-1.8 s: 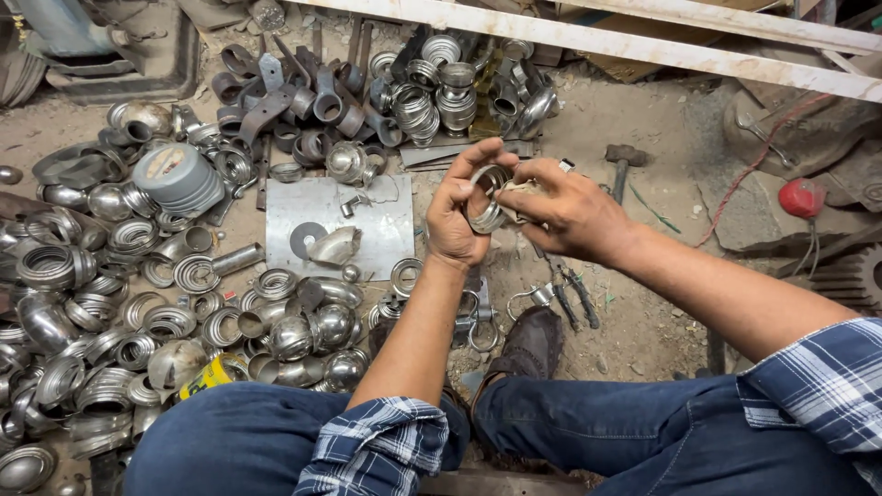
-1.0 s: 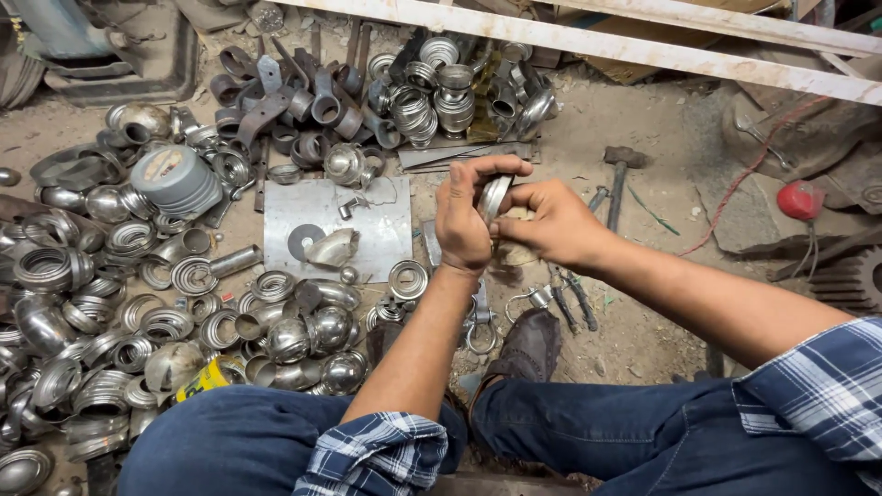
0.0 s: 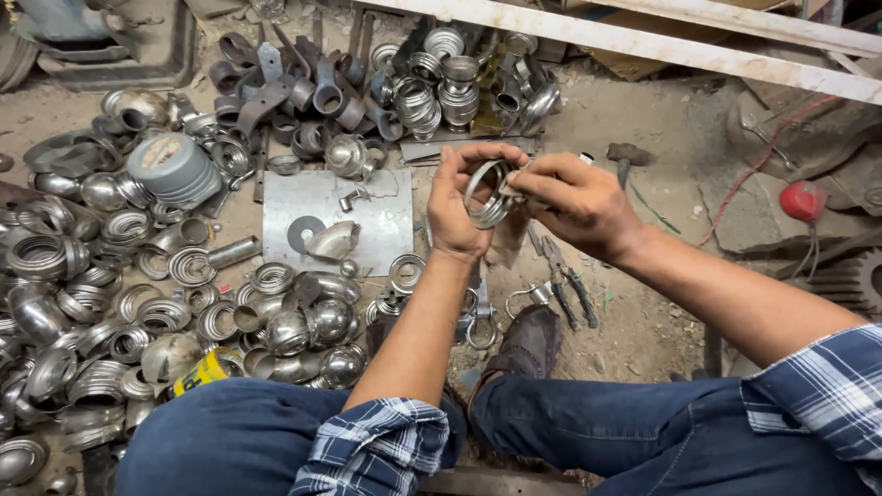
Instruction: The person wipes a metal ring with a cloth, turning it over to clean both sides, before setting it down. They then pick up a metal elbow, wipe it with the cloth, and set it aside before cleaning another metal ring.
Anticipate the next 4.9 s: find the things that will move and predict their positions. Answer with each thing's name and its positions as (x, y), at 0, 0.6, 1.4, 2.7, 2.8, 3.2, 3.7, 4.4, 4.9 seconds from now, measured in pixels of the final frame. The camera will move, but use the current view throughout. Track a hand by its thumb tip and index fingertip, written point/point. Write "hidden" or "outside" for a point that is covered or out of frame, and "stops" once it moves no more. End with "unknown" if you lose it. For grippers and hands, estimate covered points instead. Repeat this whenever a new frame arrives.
beige cloth: (511, 225) (501, 258) (506, 251) (502, 245) (500, 245) (493, 254) (497, 256) (502, 233) (507, 249)
left hand: (442, 150)/(493, 152) (449, 155)/(511, 164) (449, 155)/(502, 146) (451, 157)/(501, 151) (449, 156)/(498, 152) (442, 155)/(493, 153) (430, 157)/(495, 157) (438, 158)/(508, 151) (429, 154)/(491, 141)
right hand: (526, 200)/(517, 179) (496, 235)/(489, 219) (514, 239)/(510, 234) (498, 250)/(484, 232) (503, 250)/(481, 234) (520, 243)/(492, 237) (516, 245)/(491, 232) (490, 236)/(490, 222) (512, 250)/(516, 229)

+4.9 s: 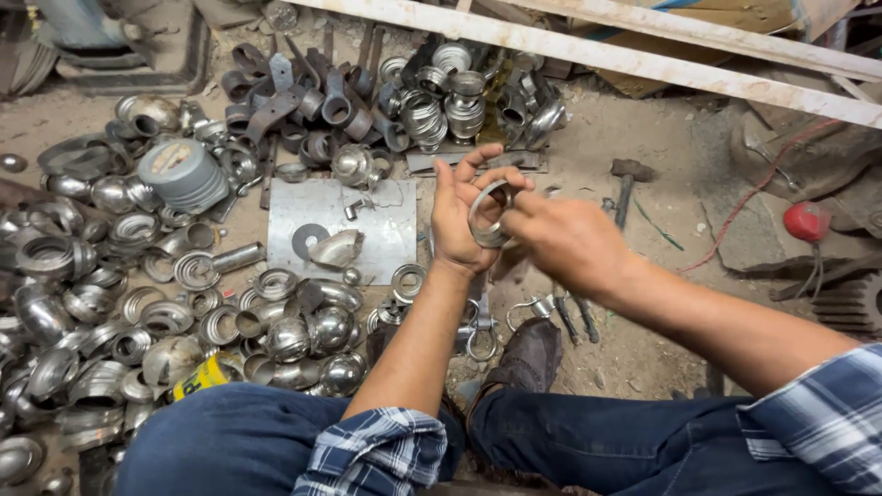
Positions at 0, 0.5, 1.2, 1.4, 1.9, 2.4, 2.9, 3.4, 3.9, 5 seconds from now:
thin steel ring: (492, 212) (499, 213) (502, 215) (492, 210) (501, 217) (502, 213) (492, 214) (482, 211) (509, 205) (495, 212)
beige cloth: (510, 255) (504, 260) (511, 268) (494, 264) (508, 264) (515, 250) (527, 259) (559, 208) (540, 216) (518, 249)
left hand: (434, 159)/(496, 146) (437, 161)/(505, 146) (453, 167)/(506, 157) (439, 158)/(493, 148) (453, 159)/(506, 157) (458, 161)/(508, 154) (454, 167)/(489, 155) (436, 166)/(474, 155) (500, 167)/(515, 159) (456, 162)/(488, 169)
right hand: (515, 256)/(520, 235) (515, 242)/(507, 235) (517, 251)/(505, 238) (530, 232)/(517, 223) (512, 255)/(507, 239) (504, 244)/(497, 237) (521, 260)/(514, 220) (549, 203)/(560, 184) (541, 202)/(552, 199) (532, 244)/(508, 219)

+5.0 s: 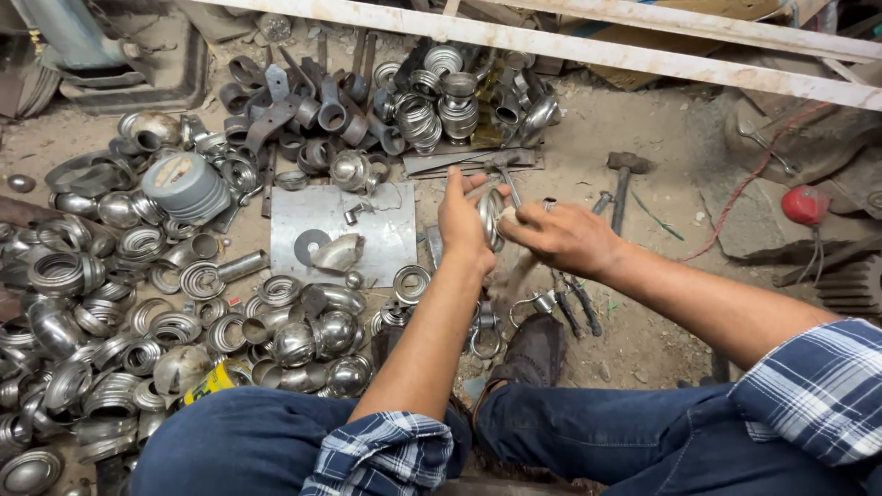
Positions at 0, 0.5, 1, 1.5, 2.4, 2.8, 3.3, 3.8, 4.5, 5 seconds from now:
thin steel ring: (491, 219) (513, 211) (524, 209) (510, 214) (509, 224) (514, 224) (507, 232) (512, 229) (499, 214) (491, 230)
beige cloth: (514, 255) (524, 245) (517, 251) (521, 270) (541, 248) (519, 272) (525, 261) (529, 276) (561, 221) (567, 232)
left hand: (451, 172)/(482, 178) (507, 173)/(512, 161) (516, 182)/(532, 183) (499, 173)/(523, 183) (502, 180)/(518, 193) (514, 195)/(518, 207) (508, 189)/(516, 206) (516, 193)/(510, 225) (482, 171)/(518, 181) (469, 190)/(486, 200)
right hand: (528, 249)/(503, 225) (521, 239)/(520, 226) (544, 230)/(527, 220) (534, 251)/(517, 236) (552, 228)/(527, 221) (540, 259)/(516, 251) (540, 243)/(518, 234) (531, 266)/(515, 249) (558, 208)/(544, 196) (571, 201)/(555, 190)

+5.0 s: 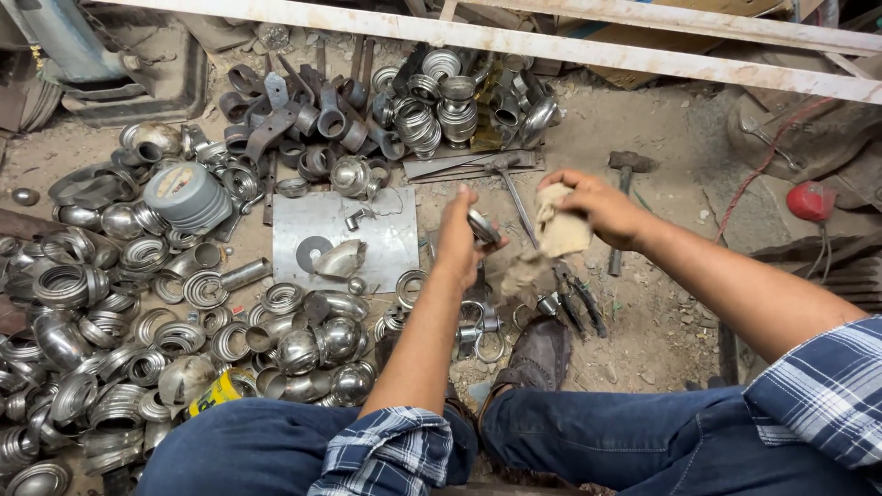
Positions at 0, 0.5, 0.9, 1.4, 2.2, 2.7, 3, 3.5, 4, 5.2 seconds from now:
thin steel ring: (482, 227) (522, 228) (565, 242) (537, 200) (470, 102) stops
beige cloth: (557, 227) (561, 262) (594, 266) (570, 272) (541, 215) (542, 200) (542, 209) (540, 210) (544, 230) (508, 196)
wide ridged steel ring: (412, 288) (412, 288) (412, 288) (412, 288) (412, 288) (408, 285) (404, 238) (455, 223) (455, 229) (494, 211)
left hand: (457, 188)/(475, 197) (497, 204)/(492, 214) (456, 245)/(434, 227) (442, 238)/(437, 235) (398, 275)/(391, 264) (403, 268)/(408, 266) (401, 237)/(394, 231) (446, 242)/(455, 223) (457, 241)/(452, 221) (526, 214)/(520, 194)
right hand: (560, 197)/(544, 185) (538, 238)/(534, 230) (574, 237)/(572, 229) (552, 256)/(540, 231) (543, 220)/(546, 232) (536, 216)/(539, 226) (538, 224)/(538, 227) (537, 231)/(540, 234) (545, 225)/(543, 214) (528, 207)/(515, 196)

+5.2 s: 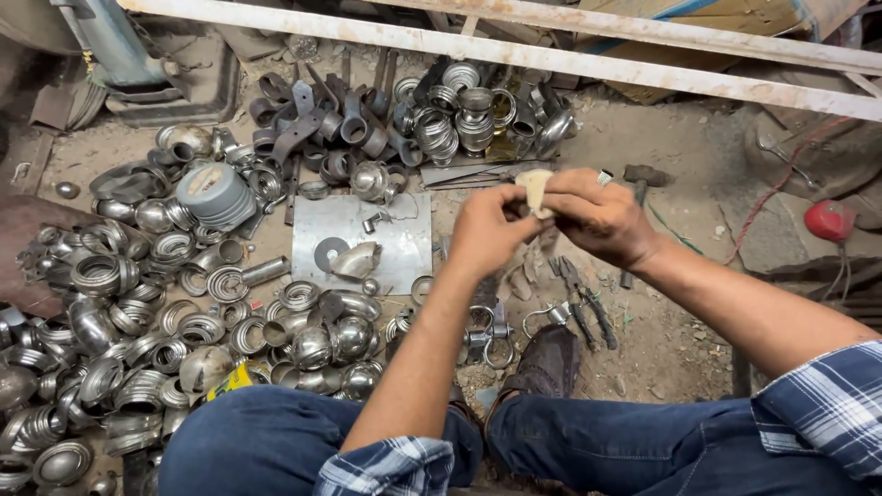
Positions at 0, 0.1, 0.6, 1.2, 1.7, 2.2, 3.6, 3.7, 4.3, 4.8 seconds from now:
beige cloth: (533, 200) (546, 189) (572, 174) (569, 176) (546, 193) (453, 149) (471, 215) (472, 215) (484, 224) (486, 213)
wide ridged steel ring: (526, 208) (542, 206) (568, 196) (537, 174) (495, 155) (451, 162) (445, 201) (450, 200) (464, 209) (473, 215)
left hand: (551, 219)/(545, 199) (560, 226)/(547, 202) (565, 225)/(557, 190) (511, 181)/(532, 189) (466, 176)/(483, 168) (443, 169)/(459, 163) (398, 163)/(425, 207) (403, 165)/(428, 204) (424, 171)/(441, 212) (449, 174)/(469, 211)
right hand: (553, 212)/(541, 200) (554, 200)/(549, 189) (573, 177)/(570, 169) (566, 195)/(572, 176) (560, 204)/(560, 186) (458, 176)/(446, 156) (474, 191)/(456, 196) (482, 192)/(463, 198) (485, 201)/(475, 205) (492, 186)/(481, 203)

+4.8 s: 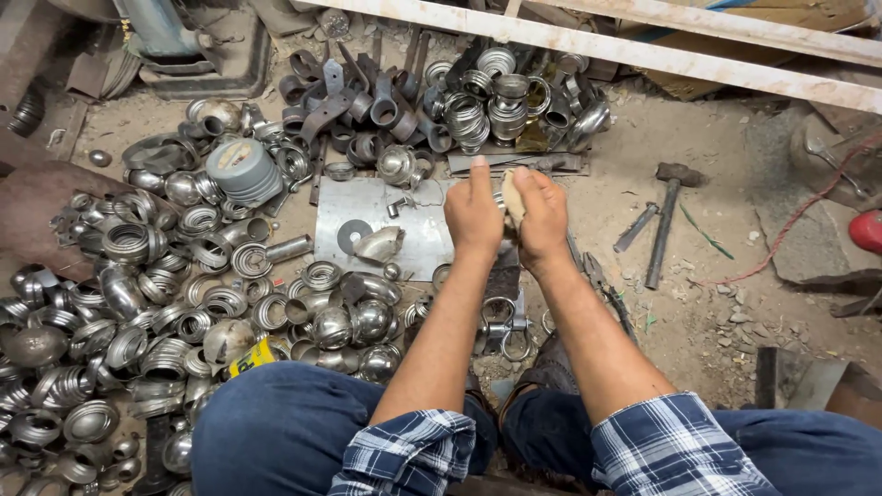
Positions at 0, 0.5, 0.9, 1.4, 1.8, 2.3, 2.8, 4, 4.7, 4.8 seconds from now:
beige cloth: (513, 200) (523, 200) (531, 200) (533, 190) (535, 181) (572, 176) (544, 178) (515, 211) (538, 187) (547, 186)
wide ridged steel ring: (499, 201) (503, 199) (506, 197) (510, 196) (514, 196) (512, 197) hidden hidden (532, 203) (534, 206)
left hand: (477, 159)/(494, 197) (533, 163)/(531, 192) (450, 171)/(473, 200) (511, 157)/(507, 193) (444, 154)/(479, 202) (446, 151)/(475, 198) (535, 157)/(533, 199) (504, 144)/(496, 189) (526, 150)/(528, 193) (527, 152)/(538, 191)
right hand: (520, 173)/(508, 189) (546, 159)/(532, 193) (554, 161)/(533, 181) (513, 165)/(514, 184) (553, 149)/(531, 177) (612, 133)/(580, 147) (553, 150)/(539, 178) (519, 166)/(511, 142) (554, 158)/(526, 152) (575, 157)/(533, 157)

